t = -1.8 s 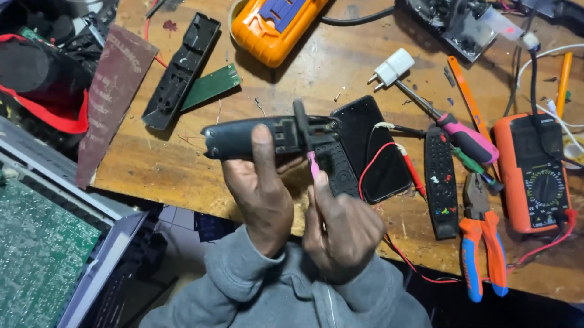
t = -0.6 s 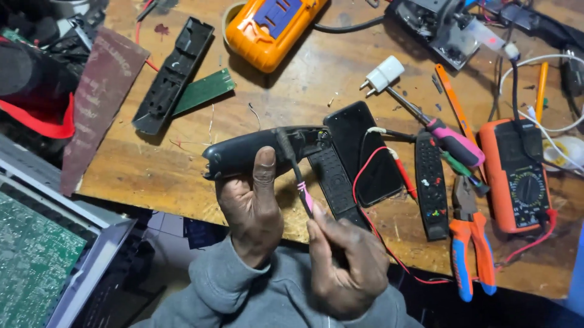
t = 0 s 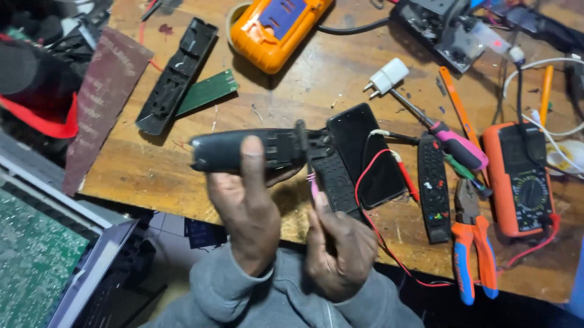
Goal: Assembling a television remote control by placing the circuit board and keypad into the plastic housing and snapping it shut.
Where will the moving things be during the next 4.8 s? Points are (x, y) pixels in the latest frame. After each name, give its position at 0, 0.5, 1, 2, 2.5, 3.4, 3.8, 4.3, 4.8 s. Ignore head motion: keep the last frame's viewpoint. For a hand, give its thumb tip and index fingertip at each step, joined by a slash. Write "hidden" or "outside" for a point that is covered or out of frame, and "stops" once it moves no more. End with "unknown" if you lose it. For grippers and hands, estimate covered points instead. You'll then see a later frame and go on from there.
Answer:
black remote back housing with green circuit board: (260, 149) (257, 148) (252, 154) (285, 174) (313, 208) (324, 201) (324, 194) (322, 204) (315, 206)
black remote front cover with keypad: (434, 189) (434, 189) (434, 189) (439, 185) (446, 191) (380, 233) (394, 220) (385, 233) (380, 236)
pink and black toothbrush: (312, 182) (328, 184) (351, 187) (410, 101) stops
left hand: (253, 148)/(244, 133) (241, 145)/(226, 129) (257, 153)/(260, 144) (266, 151)/(280, 140) (339, 181)/(330, 182) (357, 190)/(351, 194) (361, 193)/(358, 181) (362, 210)/(358, 191) (355, 211)/(350, 192)
right hand: (309, 215)/(318, 213) (334, 212)/(342, 202) (357, 216)/(361, 191) (455, 174)/(467, 169) (437, 196)/(456, 197) (381, 247)/(377, 226) (400, 258)/(393, 226) (382, 267)/(381, 227) (386, 270)/(379, 234)

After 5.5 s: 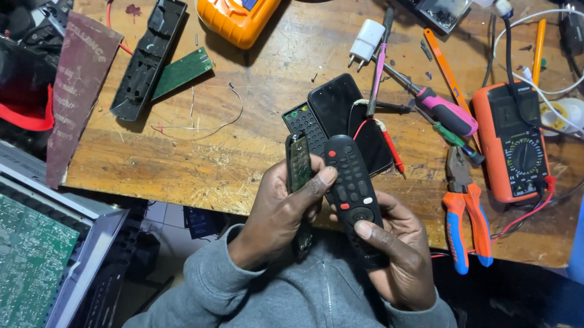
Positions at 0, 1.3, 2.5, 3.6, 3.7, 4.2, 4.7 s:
black remote back housing with green circuit board: (300, 187) (320, 194) (332, 208) (315, 225) (315, 225) (318, 239) (321, 244)
black remote front cover with keypad: (355, 200) (352, 222) (361, 244) (350, 242) (350, 241) (355, 246) (356, 244)
left hand: (332, 172)/(326, 180) (351, 194)/(346, 197) (366, 206)/(359, 197) (341, 231)/(337, 218) (340, 235)/(335, 220) (341, 248)/(343, 222) (343, 258)/(344, 222)
right hand: (359, 230)/(357, 197) (374, 193)/(383, 179) (373, 190)/(388, 193) (349, 240)/(353, 221) (348, 240)/(351, 220) (347, 249)/(348, 226) (343, 243)/(353, 224)

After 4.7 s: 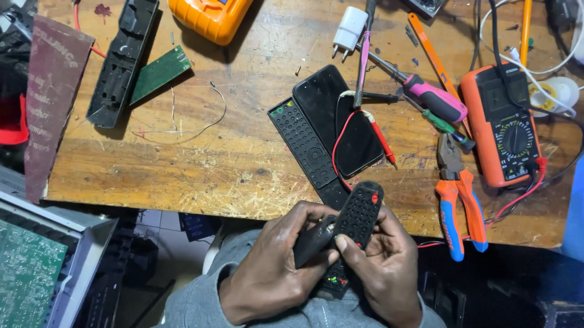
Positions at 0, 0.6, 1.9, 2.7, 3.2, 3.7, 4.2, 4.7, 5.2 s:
black remote back housing with green circuit board: (315, 241) (314, 239) (307, 231) (306, 211) (305, 204) (317, 211) (319, 212) (312, 208) (320, 217)
black remote front cover with keypad: (351, 239) (344, 234) (340, 221) (334, 200) (337, 192) (348, 200) (349, 199) (347, 206) (351, 208)
left hand: (338, 255)/(338, 217) (333, 254)/(331, 215) (321, 245)/(322, 211) (326, 214)/(310, 200) (334, 203)/(315, 189) (344, 214)/(329, 197) (343, 213)/(334, 184) (336, 204)/(333, 189) (342, 211)/(337, 192)
right hand: (339, 238)/(348, 218) (346, 237)/(357, 234) (322, 266)/(332, 228) (326, 233)/(330, 205) (350, 221)/(345, 197) (369, 199)/(363, 192) (361, 202)/(365, 190) (360, 208)/(364, 205) (362, 201)/(368, 184)

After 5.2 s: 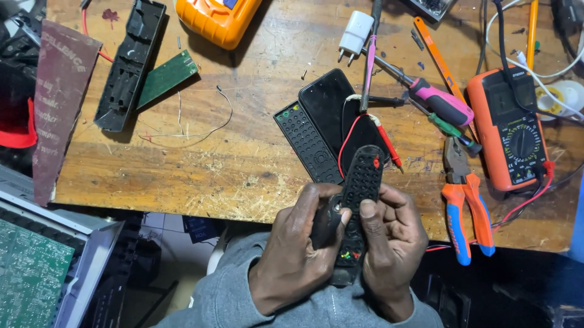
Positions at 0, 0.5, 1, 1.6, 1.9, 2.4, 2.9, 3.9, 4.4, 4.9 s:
black remote back housing with green circuit board: (326, 222) (327, 228) (322, 227) (317, 213) (319, 215) (328, 224) (280, 180) (284, 192) (291, 193) (287, 189)
black remote front cover with keypad: (356, 213) (357, 218) (351, 218) (351, 224) (351, 226) (357, 230) (334, 207) (343, 183) (346, 183) (314, 187)
left hand: (347, 217)/(342, 198) (343, 221)/(344, 201) (342, 223)/(341, 201) (341, 205)/(335, 191) (342, 208)/(334, 191) (349, 218)/(344, 202) (318, 181)/(313, 171) (278, 150)/(293, 140) (286, 164)/(298, 140) (258, 151)/(309, 175)
right hand: (367, 206)/(373, 189) (363, 206)/(372, 201) (353, 214)/(364, 208) (373, 209)/(351, 199) (373, 209)/(358, 197) (379, 190)/(364, 195) (329, 217)/(317, 203) (303, 219)/(322, 209) (331, 203)/(329, 185) (335, 199)/(311, 175)

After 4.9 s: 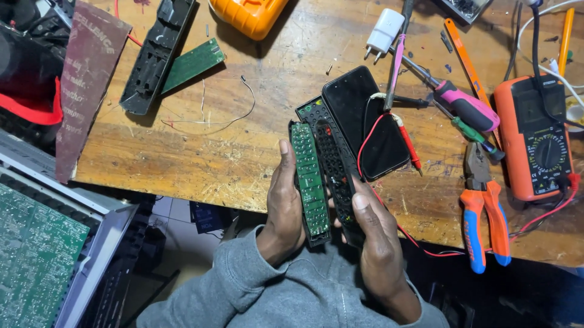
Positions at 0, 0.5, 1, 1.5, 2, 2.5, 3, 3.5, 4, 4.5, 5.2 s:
black remote back housing with green circuit board: (309, 183) (311, 183) (315, 185) (317, 187) (321, 179) (367, 219) (367, 223) (390, 174) (395, 159) (403, 159) (393, 154)
black remote front cover with keypad: (337, 182) (330, 183) (328, 185) (325, 187) (331, 182) (374, 219) (373, 223) (391, 174) (396, 158) (406, 160) (397, 155)
left hand: (283, 143)/(332, 170) (291, 148)/(318, 163) (303, 155)/(324, 163) (315, 157)/(333, 135) (343, 169)/(347, 139) (389, 229)/(388, 227) (381, 218)/(380, 240) (349, 200)/(363, 177) (358, 210)/(365, 191) (363, 214)/(371, 194) (360, 215)/(365, 191)
right hand: (359, 195)/(333, 171) (343, 202)/(336, 168) (331, 208)/(335, 165) (323, 212)/(335, 160) (326, 216)/(339, 166) (401, 190)/(380, 190) (402, 188)/(385, 191) (398, 178)/(390, 170) (378, 190)/(394, 165) (399, 186)/(393, 161) (359, 198)/(365, 167)

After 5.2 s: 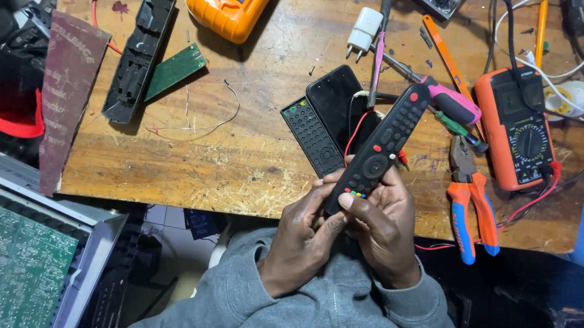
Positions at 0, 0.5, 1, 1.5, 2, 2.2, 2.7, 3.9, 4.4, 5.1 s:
black remote back housing with green circuit board: (376, 151) (372, 148) (386, 163) (392, 162) (403, 197) (404, 198) (403, 202) (362, 209) (343, 215) (286, 179)
black remote front cover with keypad: (380, 152) (374, 148) (388, 163) (394, 162) hidden hidden hidden (358, 205) (342, 212) (283, 179)
left hand: (346, 213)/(351, 189) (348, 213)/(352, 187) (355, 219)/(358, 200) (361, 217)/(364, 202) (364, 229)/(374, 192) (363, 251)/(378, 201) (380, 276)/(379, 200) (344, 218)/(361, 184) (351, 232)/(355, 212) (306, 180)/(305, 180)
right hand: (344, 196)/(350, 165) (352, 195)/(350, 168) (416, 144)/(402, 133) (422, 139)/(405, 129) (486, 116)/(466, 165) (477, 120)/(456, 159) (484, 121)/(445, 137) (394, 183)/(389, 135) (363, 172)/(355, 144) (323, 204)/(334, 183)

